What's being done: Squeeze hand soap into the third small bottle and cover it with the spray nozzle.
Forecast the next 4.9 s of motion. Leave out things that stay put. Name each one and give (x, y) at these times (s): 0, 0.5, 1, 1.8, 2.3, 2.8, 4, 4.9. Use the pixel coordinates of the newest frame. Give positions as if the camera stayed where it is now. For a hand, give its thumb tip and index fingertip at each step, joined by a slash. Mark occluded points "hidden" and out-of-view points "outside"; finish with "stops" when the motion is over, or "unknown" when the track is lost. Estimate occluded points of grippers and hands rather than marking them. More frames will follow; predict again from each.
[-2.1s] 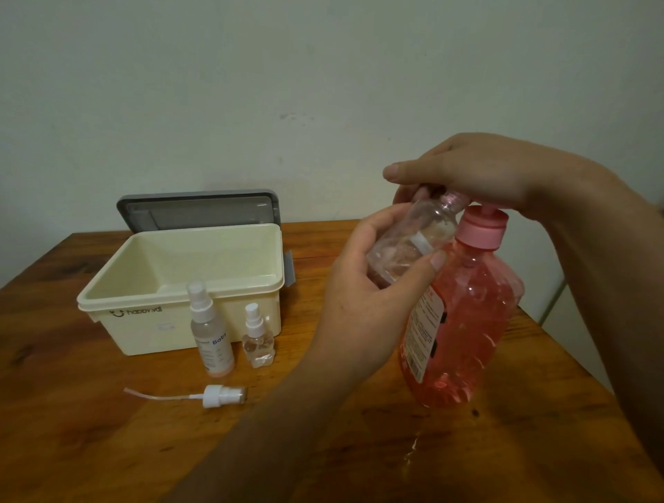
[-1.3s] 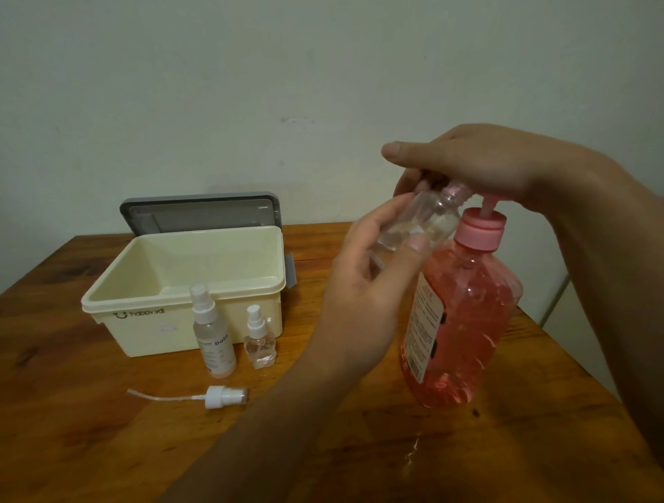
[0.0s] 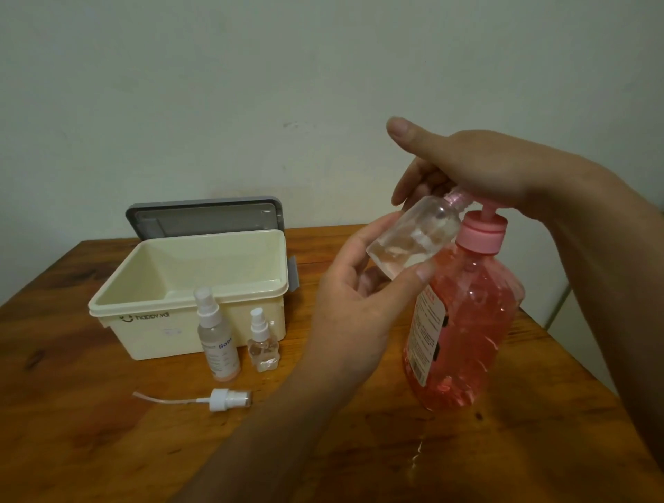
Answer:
right hand: (394, 120)/(399, 207) (389, 126)/(398, 204) (390, 133)/(399, 203) (387, 146)/(400, 215) (398, 117)/(397, 213) (397, 118)/(398, 212) (401, 107)/(401, 196) (397, 115)/(401, 199)

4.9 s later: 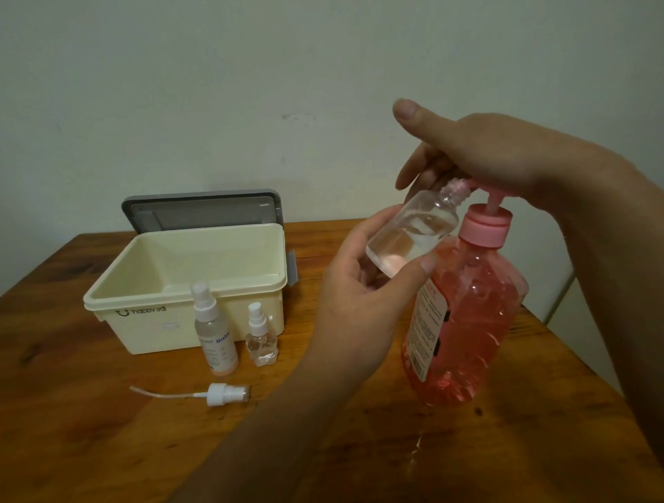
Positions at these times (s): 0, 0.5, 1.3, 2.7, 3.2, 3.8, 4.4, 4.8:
right hand: (399, 104)/(402, 192) (401, 100)/(403, 191) (398, 115)/(402, 201) (400, 107)/(403, 196) (402, 104)/(405, 194) (396, 118)/(402, 202) stops

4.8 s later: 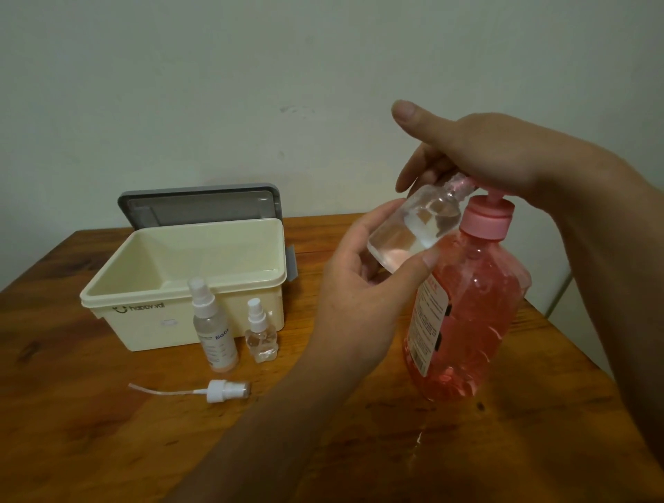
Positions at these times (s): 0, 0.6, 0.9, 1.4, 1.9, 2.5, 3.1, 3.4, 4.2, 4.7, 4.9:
clear round small bottle: (415, 227) (415, 227) (414, 223) (417, 225) (416, 225) (416, 223) (415, 226) (415, 225) (429, 224) (414, 233) (397, 241)
left hand: (441, 254)/(420, 200) (444, 253)/(418, 196) (446, 248)/(419, 191) (445, 249)/(420, 190) (443, 252)/(419, 198) (443, 253)/(418, 200) (445, 250)/(418, 196) (449, 248)/(418, 193) (467, 247)/(436, 190) (446, 259)/(424, 208) (426, 265)/(405, 213)
right hand: (399, 104)/(403, 192) (400, 104)/(404, 189) (405, 86)/(406, 180) (408, 87)/(406, 183) (404, 90)/(405, 184) (410, 82)/(408, 180) (401, 90)/(405, 184) (400, 89)/(405, 180) (403, 87)/(411, 174) (398, 90)/(409, 170) (389, 97)/(412, 169)

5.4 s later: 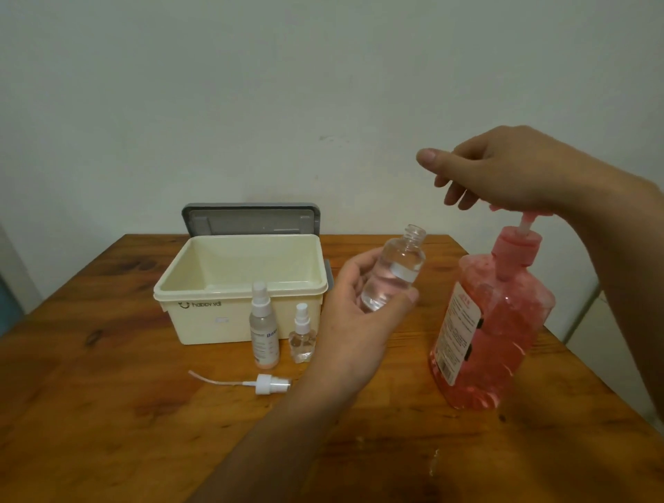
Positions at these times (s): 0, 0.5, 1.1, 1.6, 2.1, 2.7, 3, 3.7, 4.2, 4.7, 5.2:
clear round small bottle: (394, 273) (358, 288) (347, 312) (338, 344) (327, 365) (325, 373) (325, 372) (323, 374) (326, 373) stops
white spray nozzle with tube: (267, 385) (267, 385) (267, 385) (267, 385) (267, 385) (279, 391) (273, 368) (289, 260) (303, 284) (320, 335) (325, 344)
left hand: (418, 292)/(395, 248) (384, 306)/(362, 263) (364, 341)/(340, 293) (310, 369)/(316, 327) (295, 387)/(307, 347) (289, 392)/(306, 370) (290, 369)/(302, 334) (282, 246)/(281, 224) (298, 271)/(299, 252) (321, 326)/(326, 306) (328, 343)/(333, 318)
right hand: (420, 149)/(438, 189) (351, 243)/(356, 199) (327, 323)/(325, 298) (318, 352)/(321, 326) (308, 376)/(312, 346) (303, 389)/(309, 349) (301, 389)/(308, 350) (302, 390)/(307, 351) (301, 387)/(308, 353) (304, 386)/(309, 356) (306, 383)/(307, 353)

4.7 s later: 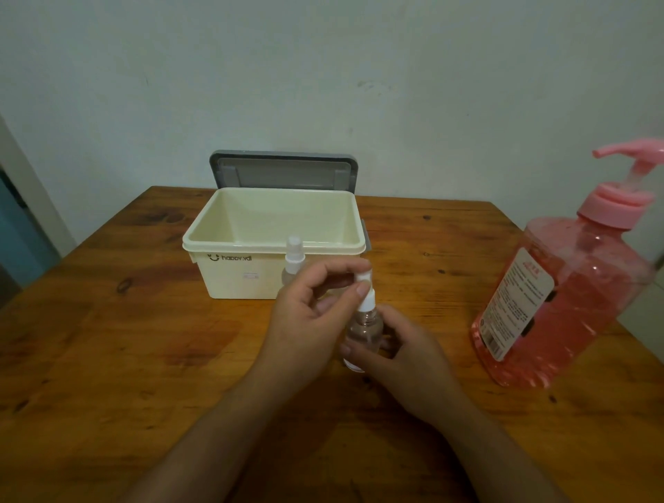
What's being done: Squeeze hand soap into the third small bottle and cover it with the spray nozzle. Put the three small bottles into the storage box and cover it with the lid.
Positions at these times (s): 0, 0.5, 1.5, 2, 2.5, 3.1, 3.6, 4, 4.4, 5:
white spray nozzle with tube: (364, 296) (369, 305) (366, 301) (365, 302) (365, 301) (365, 303) (361, 305) (361, 304) (360, 304) (334, 290)
left hand: (363, 287)/(370, 265) (370, 305)/(378, 279) (380, 320)/(380, 291) (386, 320)/(380, 292) (385, 316)/(378, 291) (378, 318)/(378, 280) (381, 318)/(378, 287) (378, 317)/(375, 283) (374, 315)/(376, 285) (359, 298)/(351, 266)

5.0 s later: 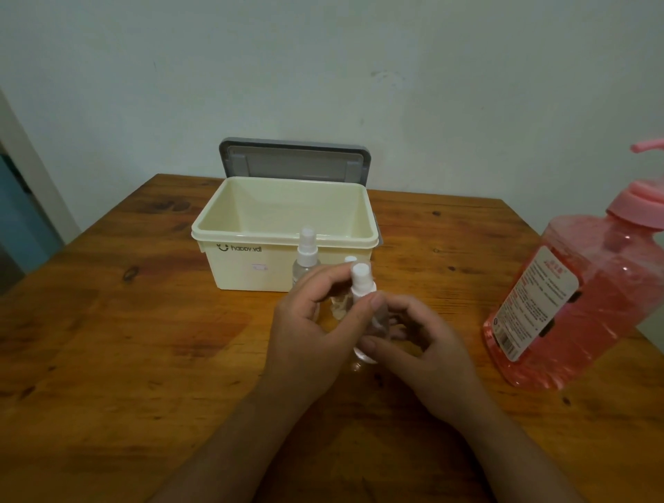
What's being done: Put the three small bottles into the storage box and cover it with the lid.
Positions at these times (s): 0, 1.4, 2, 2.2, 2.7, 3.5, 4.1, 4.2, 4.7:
clear round small bottle: (370, 328) (311, 211) hidden hidden hidden hidden hidden hidden hidden
white spray nozzle with tube: (363, 284) (281, 200) hidden hidden hidden hidden hidden hidden hidden
small clear shaped spray bottle: (345, 277) (345, 277) (345, 277) (345, 277) (345, 277) (345, 277) (336, 288) (338, 279) (329, 174)
left hand: (376, 293)/(368, 260) (324, 262)/(307, 215) (328, 268)/(304, 214) (330, 269)/(306, 215) (329, 274)/(309, 224) (328, 282)/(307, 236) (333, 291)/(313, 251) (332, 290)/(313, 252) (336, 279)/(314, 244)
right hand: (362, 346)/(363, 305) (300, 219)/(308, 198) (309, 241)/(314, 241) (308, 241)/(315, 242) (308, 239)/(310, 240) (384, 287)/(377, 267) (338, 305)/(344, 279) (342, 298)/(347, 274) (334, 185)/(338, 167)

